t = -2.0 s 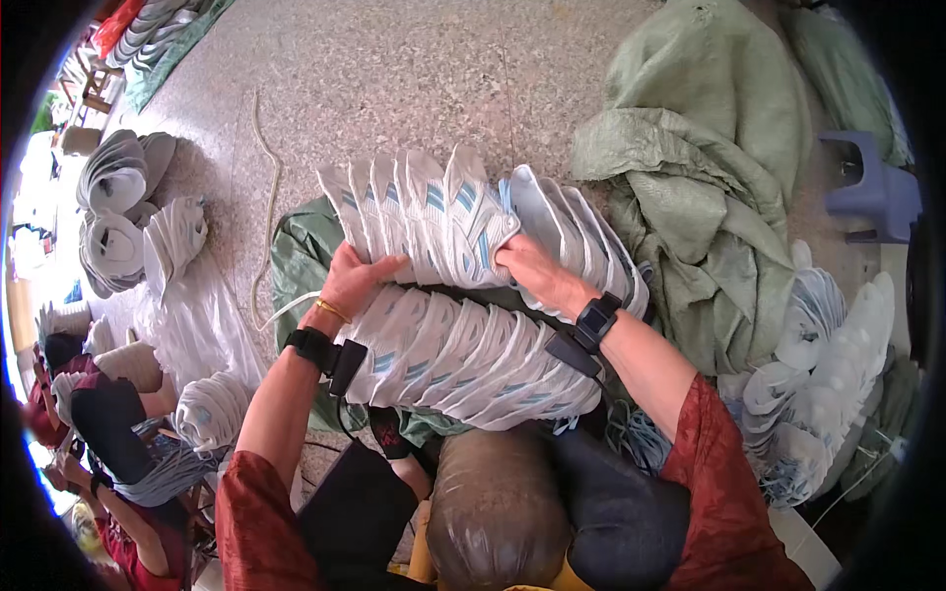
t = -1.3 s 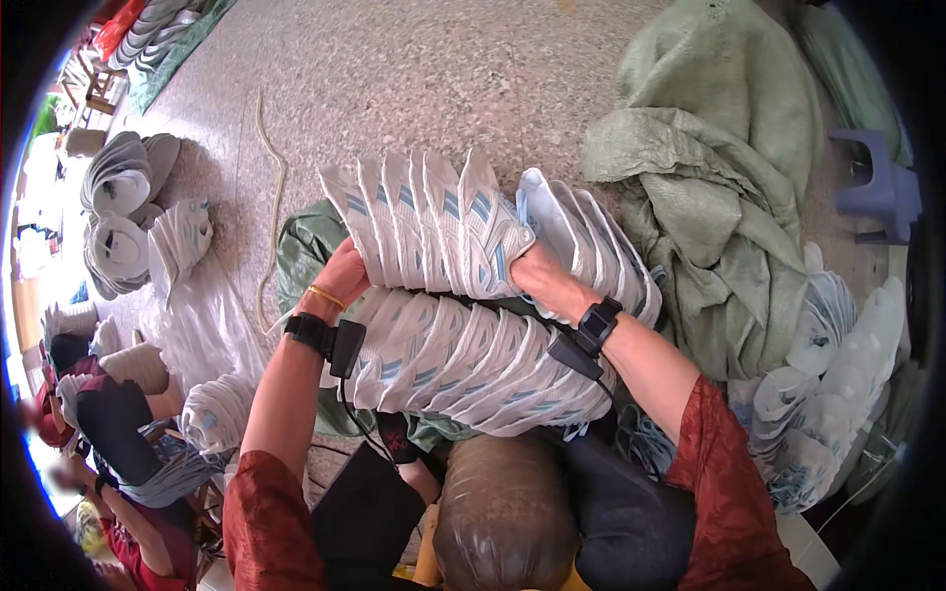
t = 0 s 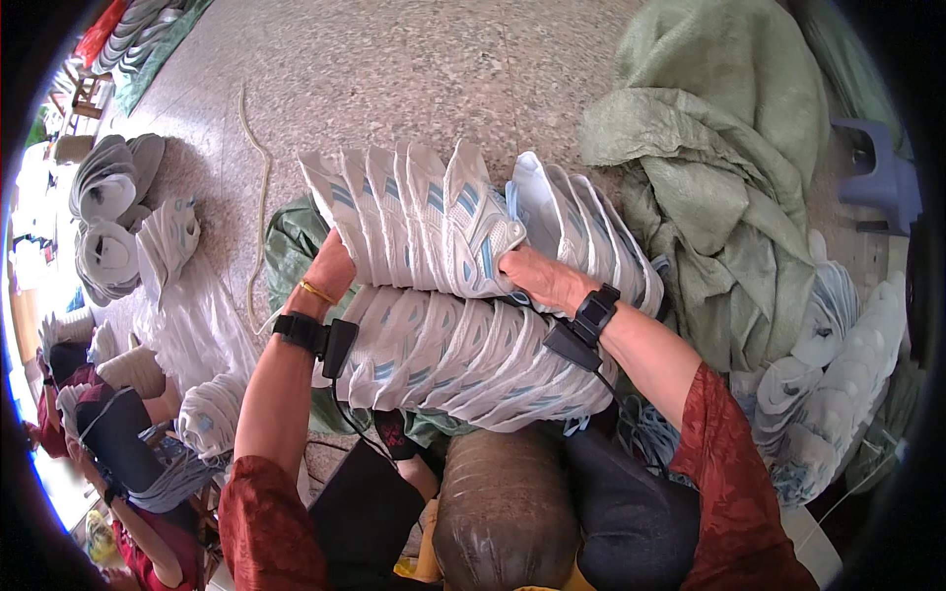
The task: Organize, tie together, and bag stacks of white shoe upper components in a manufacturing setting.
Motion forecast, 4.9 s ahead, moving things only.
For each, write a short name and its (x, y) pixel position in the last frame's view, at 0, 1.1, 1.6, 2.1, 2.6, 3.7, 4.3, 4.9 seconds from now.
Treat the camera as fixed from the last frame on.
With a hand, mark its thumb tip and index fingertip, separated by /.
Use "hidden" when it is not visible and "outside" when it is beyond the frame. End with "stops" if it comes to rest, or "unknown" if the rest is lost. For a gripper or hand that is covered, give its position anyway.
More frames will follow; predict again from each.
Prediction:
left hand: (381, 245)/(384, 221) (383, 231)/(388, 208) (387, 237)/(401, 226) (402, 252)/(415, 235) (401, 253)/(413, 239) (390, 253)/(407, 236) (389, 241)/(406, 227) (384, 229)/(394, 215)
right hand: (483, 265)/(463, 236) (471, 256)/(454, 234) (472, 263)/(454, 232) (466, 259)/(452, 225) (466, 252)/(455, 216) (458, 236)/(449, 204) (462, 233)/(448, 205) (465, 239)/(455, 207)

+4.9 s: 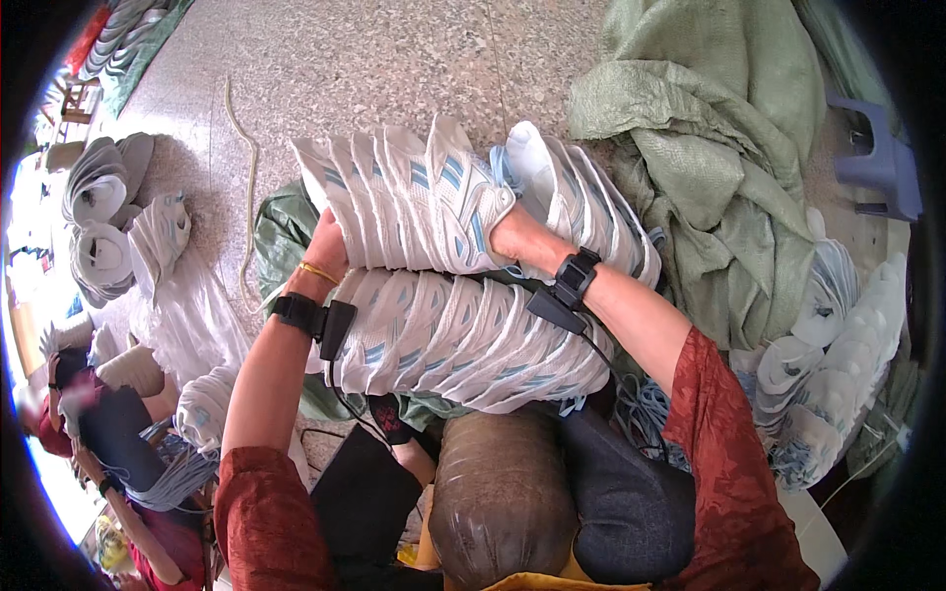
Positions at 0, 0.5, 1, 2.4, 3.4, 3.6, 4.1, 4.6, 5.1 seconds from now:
stack of white shoe uppers with blue stripes: (585, 204) (585, 204) (585, 204) (585, 204) (585, 204) (585, 204) (580, 235) (574, 232) (574, 221)
white tying strap: (272, 298) (276, 288) (290, 281) (293, 275) (308, 262) (311, 257) (309, 245) (313, 242) (316, 235)
left hand: (371, 210)/(381, 196) (393, 220)/(362, 174) (402, 227)/(395, 195) (508, 271)/(503, 225) (528, 255)/(526, 252) (531, 253)/(528, 253) (534, 263)/(532, 258) (527, 268)/(540, 249) (535, 261)/(542, 245)
right hand: (453, 217)/(442, 185) (454, 224)/(447, 187) (464, 211)/(459, 181) (549, 256)/(550, 255) (665, 280)/(667, 270) (654, 283)/(650, 273) (634, 279)/(629, 273) (621, 285)/(612, 291) (615, 266)/(592, 248)

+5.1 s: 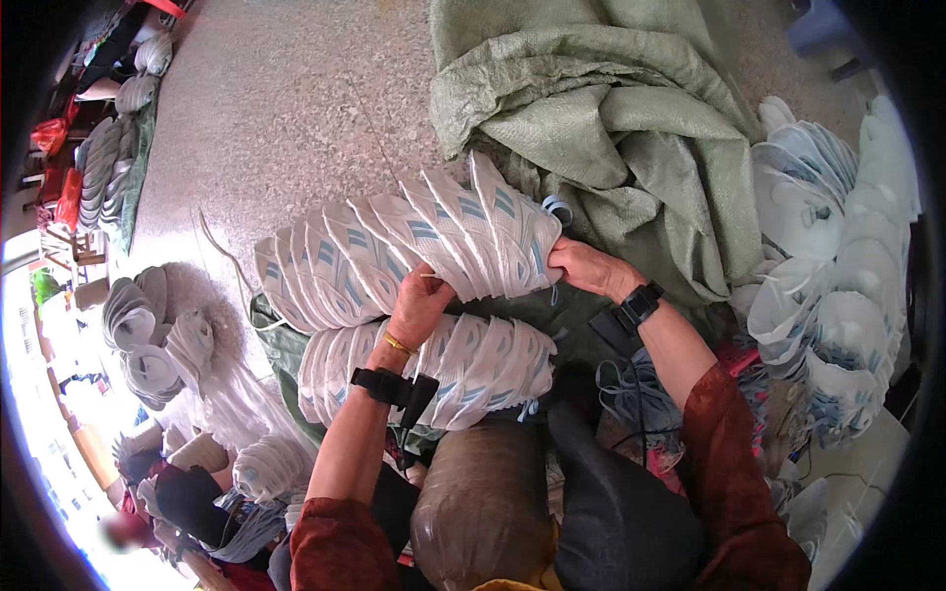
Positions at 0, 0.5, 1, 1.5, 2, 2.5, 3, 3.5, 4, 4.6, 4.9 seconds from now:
stack of white shoe uppers with blue stripes: (476, 236) (479, 237) (479, 238) (479, 239) (479, 244) (478, 240) (475, 238) (484, 238) (472, 250) (459, 241) (455, 243)
left hand: (456, 286)/(460, 268) (445, 282)/(453, 271) (447, 279)/(456, 263) (447, 277)/(458, 260) (459, 274)/(468, 253) (469, 286)/(474, 257) (473, 282)/(484, 255) (481, 278)/(485, 250) (440, 297)/(447, 279) (530, 308)/(540, 271) (532, 307)/(539, 270)
right hand: (539, 261)/(515, 252) (529, 257)/(511, 223) (525, 263)/(511, 229) (522, 263)/(512, 232) (523, 263)/(506, 239) (526, 259)/(501, 231) (523, 256)/(496, 226) (526, 245)/(515, 221) (519, 265)/(509, 236) (527, 267)/(526, 262) (547, 277)/(547, 280)

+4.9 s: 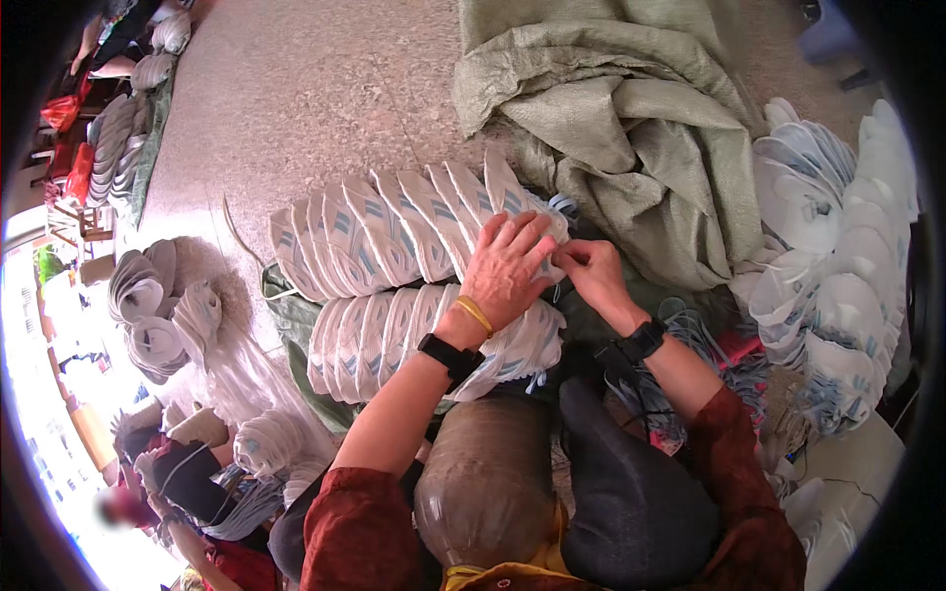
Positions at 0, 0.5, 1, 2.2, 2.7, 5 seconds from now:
stack of white shoe uppers with blue stripes: (514, 344) (514, 344) (514, 344) (514, 344) (495, 339) (501, 335)
white tying strap: (282, 294) (583, 274) (582, 288) (571, 311) (571, 313) (284, 291)
left hand: (547, 280)/(555, 243) (539, 280)/(551, 247) (521, 328)/(519, 316) (427, 346)/(413, 337) (417, 353)/(424, 348) (470, 334)/(487, 324)
right hand: (561, 255)/(560, 258) (607, 280)/(603, 282) (594, 312)/(593, 310) (567, 342)/(566, 345) (564, 334)/(561, 337) (525, 324)/(516, 306)

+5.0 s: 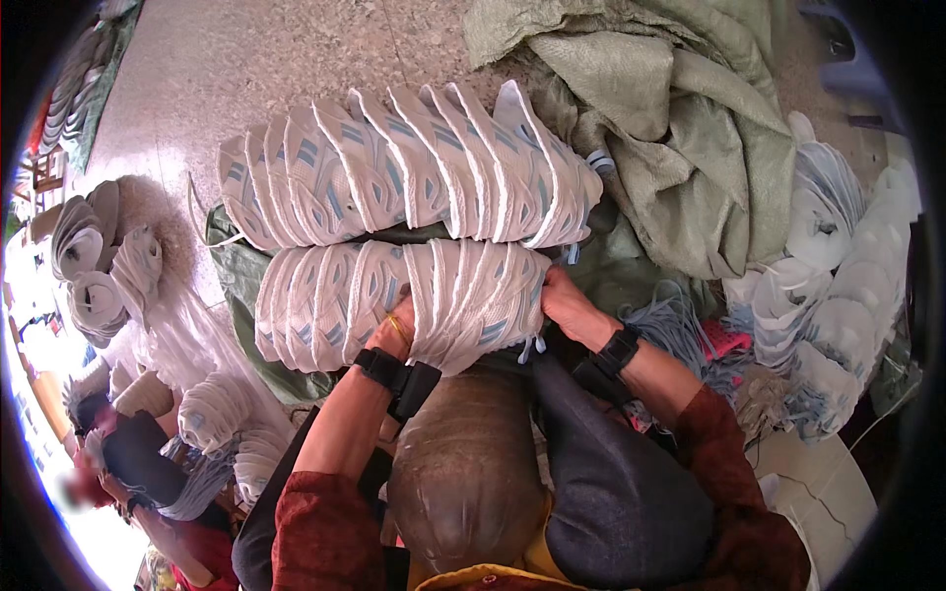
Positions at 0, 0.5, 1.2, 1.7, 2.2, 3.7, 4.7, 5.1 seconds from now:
stack of white shoe uppers with blue stripes: (473, 300) (470, 299) (466, 301) (468, 302) (460, 299) (424, 332) stops
stack of white shoe uppers with blue stripes: (325, 304) (325, 304) (325, 304) (325, 304) (325, 304) (283, 325) (308, 318) (320, 312)
white tying strap: (222, 242) (220, 243) (219, 244) (217, 247) (215, 257) (218, 258) (226, 260) (240, 249)
left hand: (436, 296)/(454, 285) (442, 282)/(465, 266) (431, 285)/(457, 277) (429, 294)/(441, 272) (373, 309)/(357, 307) (347, 313)/(309, 275) (290, 317)/(263, 307) (293, 319)/(280, 281)
right hand: (506, 291)/(495, 269) (504, 286)/(501, 263) (544, 281)/(524, 288) (538, 286)/(531, 296) (535, 287)/(550, 278) (381, 285)/(385, 282) (370, 279)/(376, 279) (377, 274)/(367, 274)

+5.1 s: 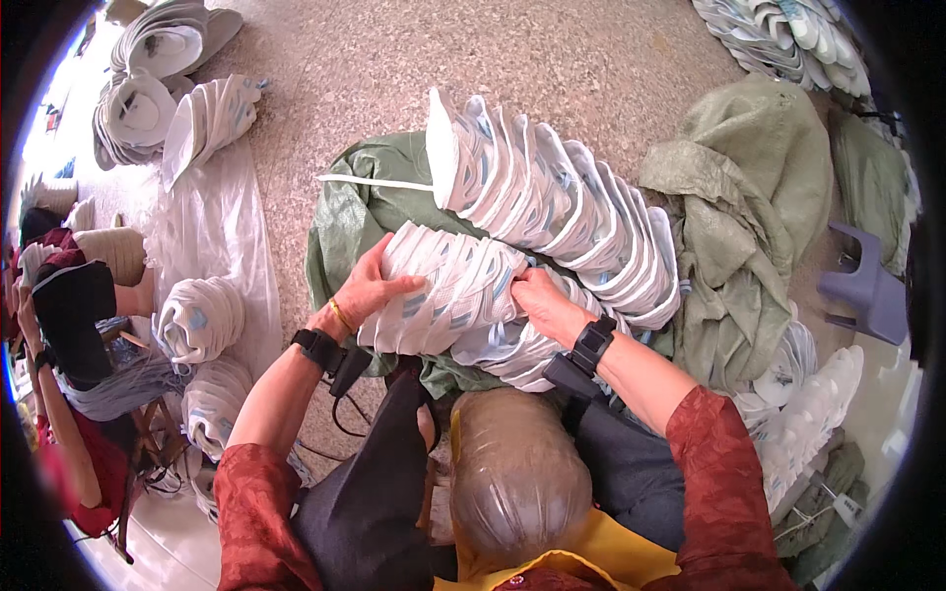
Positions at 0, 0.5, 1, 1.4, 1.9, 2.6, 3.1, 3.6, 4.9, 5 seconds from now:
stack of white shoe uppers with blue stripes: (440, 288) (451, 291) (450, 298) (451, 301) (448, 304) (447, 301) (446, 300) (446, 302) (464, 293) (466, 294)
left hand: (422, 279)/(406, 237) (430, 285)/(428, 238) (413, 261)/(433, 261) (427, 302)/(444, 275) (424, 281)/(439, 267) (439, 286)/(454, 265) (435, 291)/(448, 267) (428, 273)/(444, 260) (456, 279)/(457, 274) (450, 280)/(454, 272)
right hand: (500, 285)/(487, 279) (504, 275)/(490, 263) (494, 277)/(483, 262) (487, 281)/(477, 264) (481, 273)/(471, 256) (474, 271)/(468, 250) (475, 272)/(464, 254) (508, 296)/(499, 292) (531, 330)/(545, 319) (535, 337)/(542, 312)

